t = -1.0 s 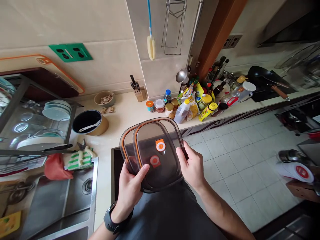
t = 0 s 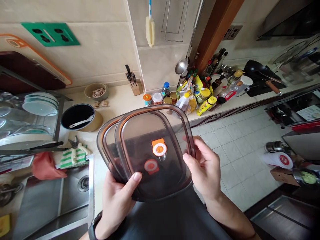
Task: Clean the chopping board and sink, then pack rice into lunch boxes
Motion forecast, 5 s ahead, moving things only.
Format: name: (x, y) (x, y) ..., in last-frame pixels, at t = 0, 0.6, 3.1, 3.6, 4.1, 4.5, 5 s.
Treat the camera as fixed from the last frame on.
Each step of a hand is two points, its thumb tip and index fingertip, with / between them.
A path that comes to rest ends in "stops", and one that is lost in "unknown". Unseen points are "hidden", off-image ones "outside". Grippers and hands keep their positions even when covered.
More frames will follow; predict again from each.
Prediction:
translucent brown lid with orange valve: (156, 153) (153, 154) hidden outside outside (310, 74) (307, 74)
translucent brown lid with orange valve: (135, 158) (133, 159) hidden outside outside outside outside
right hand: (185, 153)/(182, 141) (178, 154)/(178, 144) unknown

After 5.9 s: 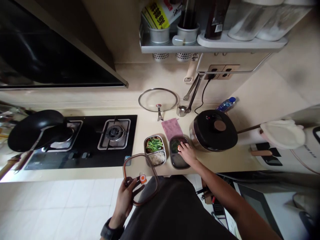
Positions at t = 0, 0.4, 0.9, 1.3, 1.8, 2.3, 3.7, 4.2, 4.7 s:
translucent brown lid with orange valve: (141, 179) (145, 165) (152, 151) (151, 150) (150, 150) (151, 150) (168, 147) stops
cream insulated lunch bag with brown handles: outside outside outside outside outside outside outside outside (303, 217)
left hand: (137, 179)/(133, 180) (143, 166)/(139, 168) (150, 154)/(145, 150) (157, 158)/(151, 146) (158, 161)/(153, 147) (159, 161)/(153, 146) unknown
right hand: (180, 152)/(178, 146) (177, 151)/(174, 147) (161, 156)/(164, 146) (160, 157)/(156, 149) (160, 157)/(158, 150) (157, 156)/(155, 152) (292, 196)/(299, 190) outside unknown

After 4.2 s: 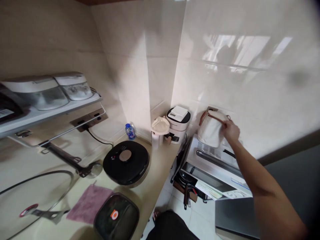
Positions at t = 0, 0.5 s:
right hand: (223, 123)/(221, 122) (173, 187)/(154, 196)

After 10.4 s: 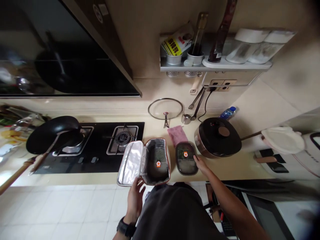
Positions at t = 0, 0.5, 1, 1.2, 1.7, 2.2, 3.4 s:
translucent brown lid with orange valve: (186, 158) (187, 159) (182, 160) (160, 162) (157, 161) (158, 162) hidden
steel lunch box with rice and greens: (186, 160) (188, 161) (183, 162) (160, 165) (157, 163) (159, 164) hidden
cream insulated lunch bag with brown handles: (156, 162) (154, 162) (151, 162) (148, 163) (148, 163) (157, 162) (158, 160)
left hand: (136, 177)/(140, 180) (169, 175)/(164, 164) (158, 178)/(158, 174) (141, 183)/(141, 179) (144, 186)/(146, 180) (138, 184)/(142, 184) (148, 191)/(151, 193)
right hand: (192, 154)/(191, 158) (196, 157)/(194, 161) (192, 152)/(193, 158) (168, 151)/(174, 161) (163, 157)/(168, 162) (160, 177)/(152, 157) (149, 192)/(145, 192)

